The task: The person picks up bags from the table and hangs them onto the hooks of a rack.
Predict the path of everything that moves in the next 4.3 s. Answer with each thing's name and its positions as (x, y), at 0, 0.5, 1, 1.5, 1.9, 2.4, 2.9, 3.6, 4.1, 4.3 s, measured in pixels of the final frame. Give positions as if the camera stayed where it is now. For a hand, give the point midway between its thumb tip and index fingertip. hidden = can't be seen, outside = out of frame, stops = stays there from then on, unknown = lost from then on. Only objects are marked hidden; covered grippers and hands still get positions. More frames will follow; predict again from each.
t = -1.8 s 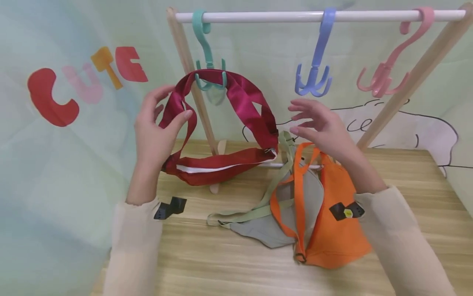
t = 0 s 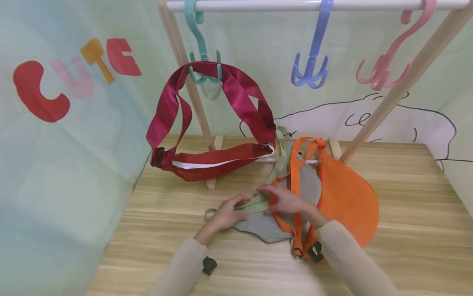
gray waist bag with green strap: (271, 220) (270, 220) (271, 219) (270, 214) (271, 210) (267, 205) (266, 197) (265, 186) (271, 172) (275, 168)
left hand: (241, 207) (238, 209) (238, 208) (228, 202) (222, 187) (216, 167) (216, 145) (235, 119) (247, 97) (251, 90)
right hand: (252, 200) (252, 203) (254, 201) (258, 193) (264, 179) (279, 160) (296, 150) (318, 113) (330, 91) (335, 82)

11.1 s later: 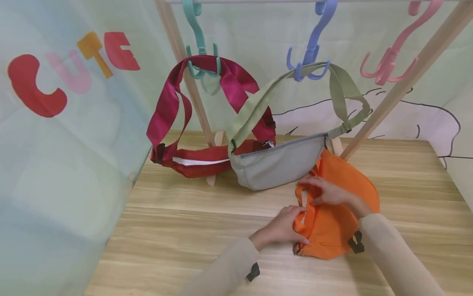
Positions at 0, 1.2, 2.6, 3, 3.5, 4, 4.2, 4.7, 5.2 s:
orange shoulder bag: (338, 210) (333, 218) (336, 211) (334, 209) (333, 206) (329, 206) (326, 208) (325, 209) (329, 206)
left hand: (299, 223) (276, 211) (293, 183) (296, 169) (297, 160) (295, 153) (294, 150) (298, 138) (311, 123)
right hand: (295, 191) (307, 193) (325, 167) (329, 164) (335, 167) (342, 173) (346, 172) (366, 151) (383, 130)

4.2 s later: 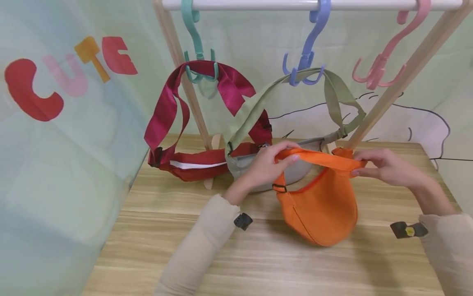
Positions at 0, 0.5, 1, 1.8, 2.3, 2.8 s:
orange shoulder bag: (322, 210) (321, 210) (324, 207) (330, 168) (341, 167) (343, 165)
left hand: (291, 153) (294, 141) (306, 126) (337, 90) (352, 70) (354, 66)
right hand: (341, 174) (360, 153) (376, 132) (415, 79) (438, 55) (435, 50)

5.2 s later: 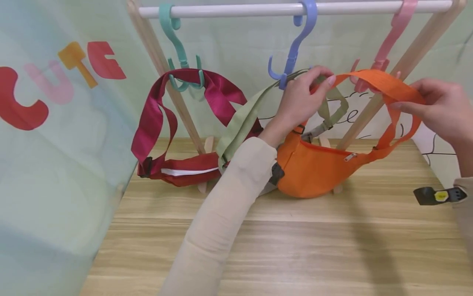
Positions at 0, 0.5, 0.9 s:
right hand: (382, 101) (401, 88) (413, 70)

